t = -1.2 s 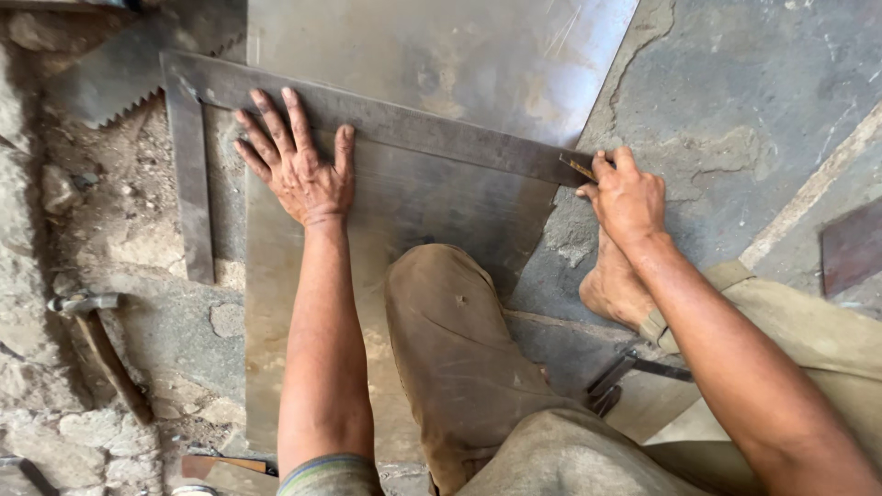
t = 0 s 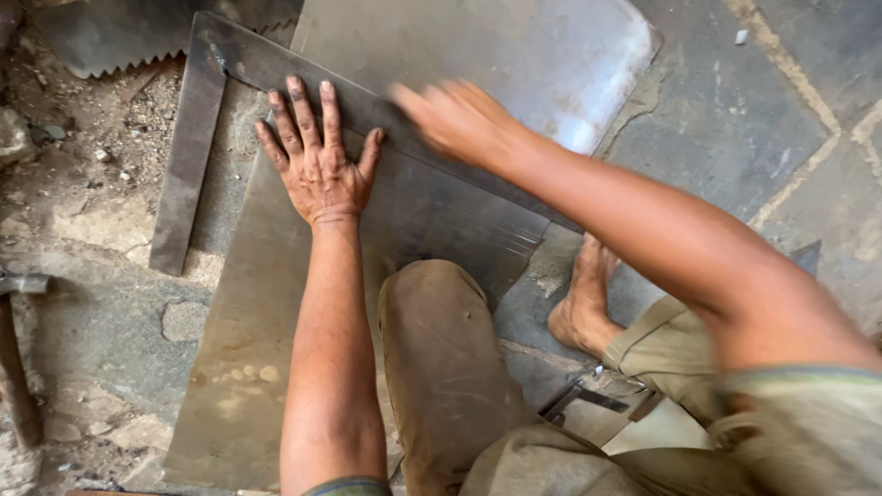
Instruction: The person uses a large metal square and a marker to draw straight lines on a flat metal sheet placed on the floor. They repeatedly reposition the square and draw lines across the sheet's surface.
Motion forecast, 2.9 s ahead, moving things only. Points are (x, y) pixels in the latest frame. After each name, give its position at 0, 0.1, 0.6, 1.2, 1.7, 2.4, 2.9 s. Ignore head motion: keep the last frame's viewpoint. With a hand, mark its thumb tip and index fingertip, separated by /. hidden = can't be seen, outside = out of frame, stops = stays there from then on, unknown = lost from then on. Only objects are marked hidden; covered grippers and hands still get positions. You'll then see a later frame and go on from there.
large L-shaped metal square: (372, 114) (379, 116) (400, 104) (420, 100) (445, 111) (399, 176) (400, 192)
yellow and black marker: (490, 151) (484, 145) (510, 180) (533, 211) (542, 233) (553, 263) (537, 278)
large flat metal sheet: (393, 214) (393, 214) (393, 214) (348, 246) (316, 307) (394, 296) (394, 296)
left hand: (379, 128)/(324, 81) (377, 128)/(322, 80) (334, 343)/(283, 352) (352, 434)/(336, 454) (303, 474)/outside (370, 177)/(344, 147) (328, 189)/(299, 156)
right hand: (425, 116)/(411, 98) (499, 153)/(491, 138) (542, 194)/(561, 161) (546, 211)/(557, 151) (565, 235)/(584, 202) (552, 269)/(564, 233) (541, 287)/(556, 247)

